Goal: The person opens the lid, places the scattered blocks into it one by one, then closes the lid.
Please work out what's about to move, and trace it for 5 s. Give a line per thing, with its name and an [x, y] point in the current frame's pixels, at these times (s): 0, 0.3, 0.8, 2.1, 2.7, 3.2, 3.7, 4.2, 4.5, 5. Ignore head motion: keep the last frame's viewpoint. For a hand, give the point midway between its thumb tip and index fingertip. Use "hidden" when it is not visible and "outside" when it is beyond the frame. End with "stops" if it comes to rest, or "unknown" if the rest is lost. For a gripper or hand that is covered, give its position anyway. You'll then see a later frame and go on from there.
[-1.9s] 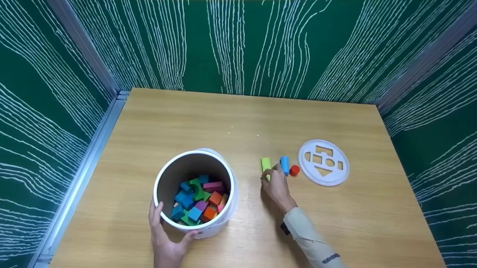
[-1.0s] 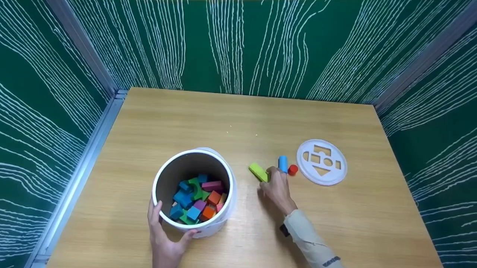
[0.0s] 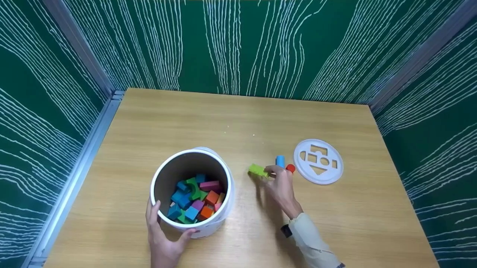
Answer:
lime green rectangular block: [259, 170] [260, 169] [261, 164] [252, 162] [238, 170] [225, 176] [219, 178] [216, 182] [213, 185] [211, 185]
right hand: [272, 172] [275, 171] [277, 167] [270, 169] [255, 179] [240, 183] [231, 185] [225, 187] stops

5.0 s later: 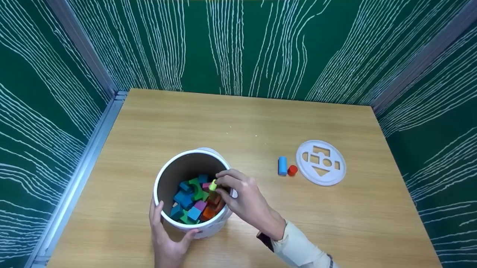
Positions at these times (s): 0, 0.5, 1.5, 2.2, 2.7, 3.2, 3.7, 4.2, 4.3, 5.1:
lime green rectangular block: [213, 186] [213, 198] stops
right hand: [225, 187] [232, 187] [254, 173] [269, 167] [278, 166] [280, 168] [283, 171] stops

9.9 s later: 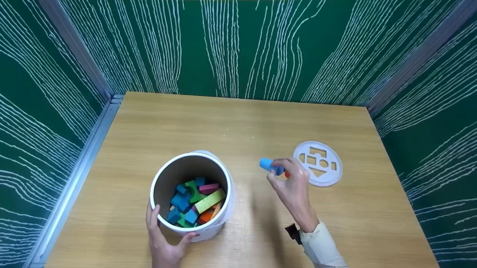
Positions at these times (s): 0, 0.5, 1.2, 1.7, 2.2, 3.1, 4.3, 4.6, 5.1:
blue cylinder block: [271, 166] [263, 164] [240, 175] [223, 179] [219, 186] [213, 186] [206, 196] stops
right hand: [281, 167] [275, 167] [251, 177] [233, 181] [224, 183] [215, 182] [236, 176] [247, 173] [257, 171]

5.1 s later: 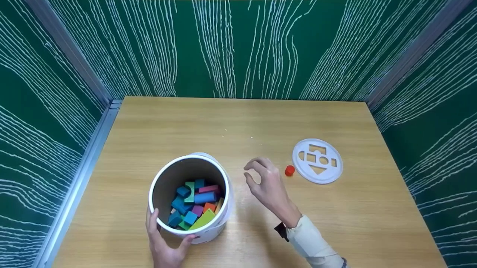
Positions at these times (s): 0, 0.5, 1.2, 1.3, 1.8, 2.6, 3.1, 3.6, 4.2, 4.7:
right hand: [255, 171] [260, 172] [269, 171] [270, 171] [275, 171] [287, 169] [291, 170] [296, 172] [296, 174] [297, 175]

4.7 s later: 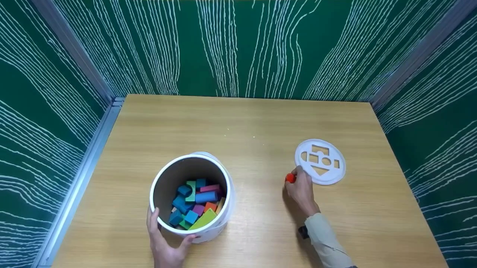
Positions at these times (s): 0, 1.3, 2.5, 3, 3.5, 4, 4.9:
short red cylinder block: [290, 178] [285, 175] [275, 172] [265, 172] [251, 175] [224, 189] [213, 194]
right hand: [300, 176] [295, 176] [281, 172] [271, 172] [257, 177] [230, 190] [217, 195]

